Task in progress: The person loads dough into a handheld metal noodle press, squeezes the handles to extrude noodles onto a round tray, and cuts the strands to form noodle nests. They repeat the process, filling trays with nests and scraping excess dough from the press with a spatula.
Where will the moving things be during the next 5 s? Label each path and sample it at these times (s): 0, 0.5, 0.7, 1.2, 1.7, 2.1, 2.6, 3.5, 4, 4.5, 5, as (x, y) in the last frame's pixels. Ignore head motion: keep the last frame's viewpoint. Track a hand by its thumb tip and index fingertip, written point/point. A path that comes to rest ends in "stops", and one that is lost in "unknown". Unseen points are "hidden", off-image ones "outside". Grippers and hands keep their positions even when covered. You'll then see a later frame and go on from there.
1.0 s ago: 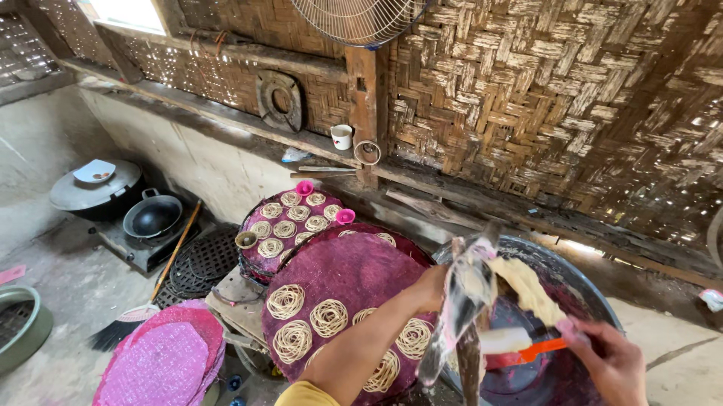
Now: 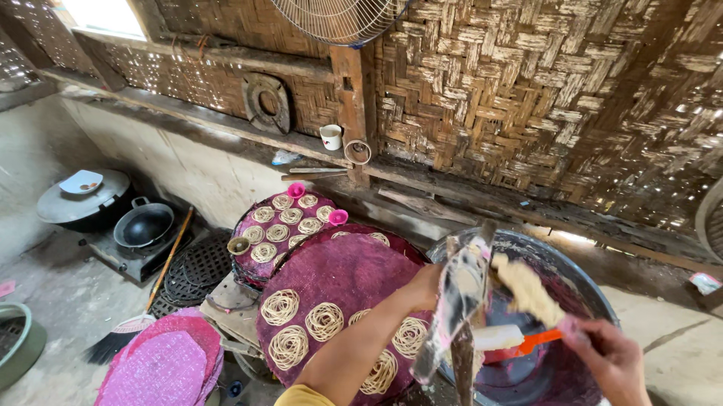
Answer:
noodle press mold half with metal nozzle: (461, 293) (459, 292) (391, 247) (311, 267) (317, 310) (331, 312) (389, 269) (441, 283) (436, 274) (442, 294) (409, 268)
wooden noodle press plunger with white piston: (467, 350) (467, 350) (467, 350) (383, 342) (374, 288) (327, 303) (417, 255) (462, 266) (450, 259) (457, 284) (420, 251)
dough-covered spatula with pink handle: (538, 299) (576, 279) (511, 324) hidden hidden hidden hidden hidden hidden hidden hidden
left hand: (463, 297)/(464, 277) (457, 294)/(459, 274) (399, 256)/(419, 237) (310, 276)/(346, 238) (326, 327)/(331, 290) (338, 335)/(333, 307) (337, 239)/(374, 175) (362, 189)/(379, 196) (351, 185)/(368, 197) (373, 198)/(386, 215) (330, 169)/(352, 185)
right hand: (565, 333)/(565, 320) (604, 325)/(604, 312) (539, 347)/(551, 344) (471, 343)/(381, 357) (391, 329)/(412, 246) (356, 360)/(356, 300) (496, 340)/(446, 306) (525, 326)/(519, 337) (530, 347)/(515, 327) (529, 363)/(522, 354) (496, 317)/(486, 320)

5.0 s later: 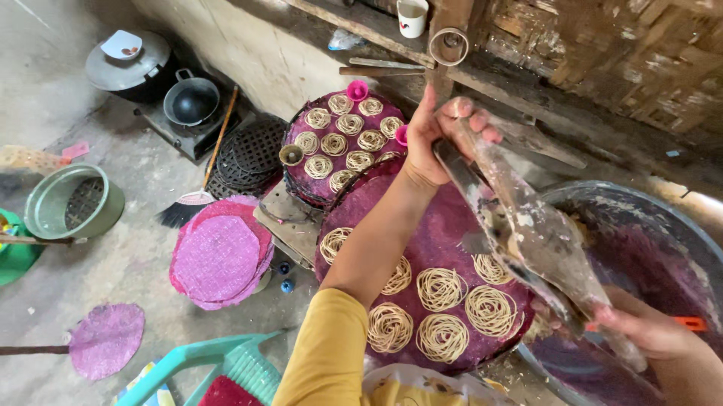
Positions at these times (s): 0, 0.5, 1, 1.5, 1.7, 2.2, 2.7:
noodle press mold half with metal nozzle: (503, 231) (485, 226) (473, 217) (484, 244) (491, 224) (428, 213) (425, 215)
wooden noodle press plunger with white piston: (540, 231) (517, 222) (506, 223) (515, 249) (524, 227) (455, 210) (452, 210)
left hand: (428, 86)/(459, 118) (390, 100)/(413, 128) (377, 100)/(404, 128) (403, 119)/(426, 149) (397, 95)/(438, 106) (326, 100)/(361, 92) (317, 104)/(350, 96)
right hand: (594, 302)/(568, 290) (574, 282)/(559, 278) (562, 289)/(554, 279) (560, 303)/(558, 299) (589, 293)/(566, 289) (505, 241)/(501, 251) (511, 255)/(506, 259)

